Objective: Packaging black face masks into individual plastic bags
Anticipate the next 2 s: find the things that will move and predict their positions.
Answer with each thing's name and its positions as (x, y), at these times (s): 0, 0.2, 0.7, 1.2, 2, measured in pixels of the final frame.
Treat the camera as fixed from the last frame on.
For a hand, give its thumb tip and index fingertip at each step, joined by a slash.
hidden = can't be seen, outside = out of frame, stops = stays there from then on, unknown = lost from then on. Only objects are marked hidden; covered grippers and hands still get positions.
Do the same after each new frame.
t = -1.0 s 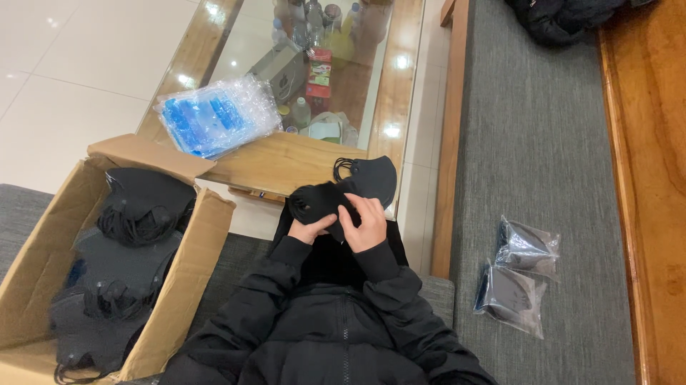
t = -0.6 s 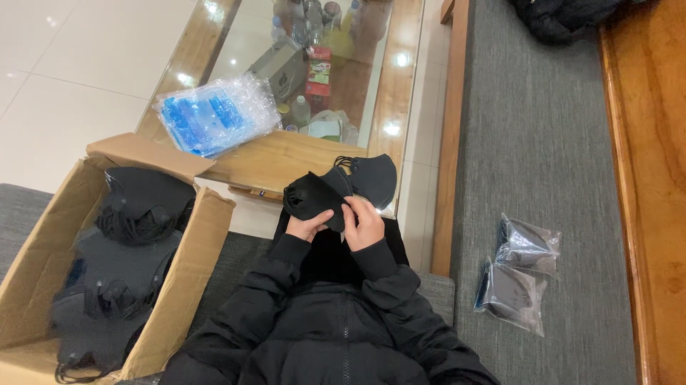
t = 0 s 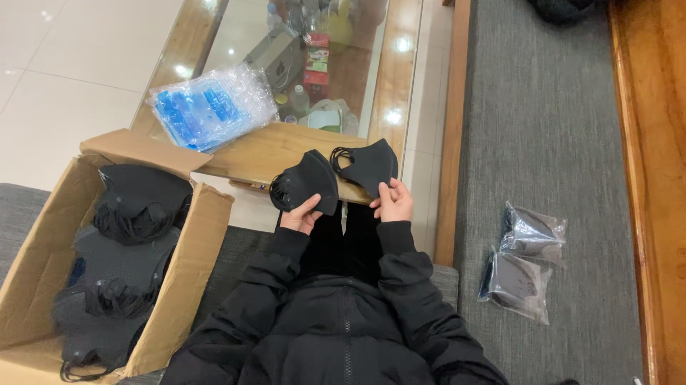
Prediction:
stack of black face masks: (307, 185) (310, 187) (313, 188) (319, 188) (319, 201)
left hand: (321, 198)/(315, 194) (323, 206)/(315, 191) (324, 200)/(317, 192) (331, 201)/(320, 185) (341, 214)/(330, 194)
right hand: (383, 185)/(386, 182) (385, 183)/(389, 179) (383, 183)/(397, 173) (337, 198)/(353, 173) (343, 194)/(344, 186)

